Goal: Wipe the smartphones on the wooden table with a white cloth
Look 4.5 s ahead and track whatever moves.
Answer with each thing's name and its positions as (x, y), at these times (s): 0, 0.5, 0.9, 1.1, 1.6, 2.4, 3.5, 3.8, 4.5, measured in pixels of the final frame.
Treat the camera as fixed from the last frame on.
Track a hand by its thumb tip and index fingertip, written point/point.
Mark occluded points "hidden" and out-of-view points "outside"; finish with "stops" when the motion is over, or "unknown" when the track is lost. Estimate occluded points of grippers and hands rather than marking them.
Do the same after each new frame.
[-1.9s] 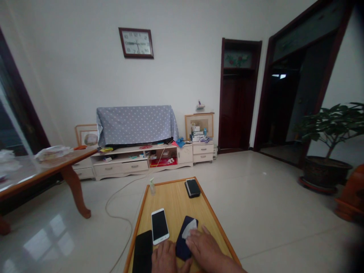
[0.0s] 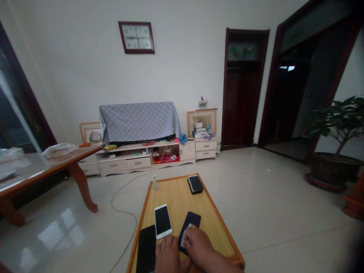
small white cloth: (185, 237) (182, 238) (182, 234) (189, 224) (192, 222) (183, 224) (187, 226) (196, 221) (196, 221)
right hand: (191, 240)/(187, 240) (187, 240)/(185, 238) (186, 237)/(185, 235) (191, 227)/(191, 227) (194, 228)/(193, 230) (186, 237)/(180, 231) (188, 240)/(184, 231) (197, 234)/(192, 227) (197, 237)/(193, 231)

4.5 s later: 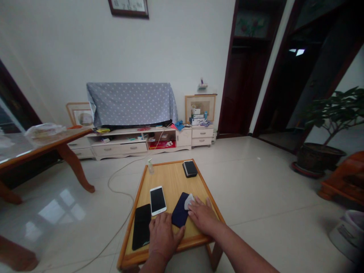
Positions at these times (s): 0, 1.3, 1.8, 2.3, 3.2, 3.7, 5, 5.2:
small white cloth: (189, 202) (178, 214) (176, 225) (178, 216) (181, 202) (182, 199) (182, 203) (183, 209)
left hand: (181, 226)/(174, 218) (176, 230)/(173, 220) (172, 231)/(172, 220) (177, 229)/(173, 220) (179, 228)/(173, 220) (180, 228)/(173, 220) (183, 224)/(175, 216) (182, 225)/(175, 216)
right hand: (190, 215)/(186, 210) (181, 221)/(178, 221) (178, 231)/(178, 233) unknown

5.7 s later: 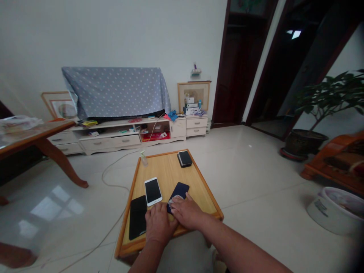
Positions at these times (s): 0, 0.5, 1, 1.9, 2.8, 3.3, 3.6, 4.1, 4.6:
small white cloth: (175, 200) (174, 200) (176, 200) (178, 196) (174, 201) (174, 191) (171, 195) (173, 199) (176, 205)
right hand: (174, 208)/(170, 204) (175, 206)/(170, 202) (175, 208)/(171, 204) (177, 203)/(173, 200) (175, 208)/(170, 206) (175, 200)/(170, 195) (171, 202)/(166, 196) (173, 205)/(169, 199) (178, 213)/(173, 208)

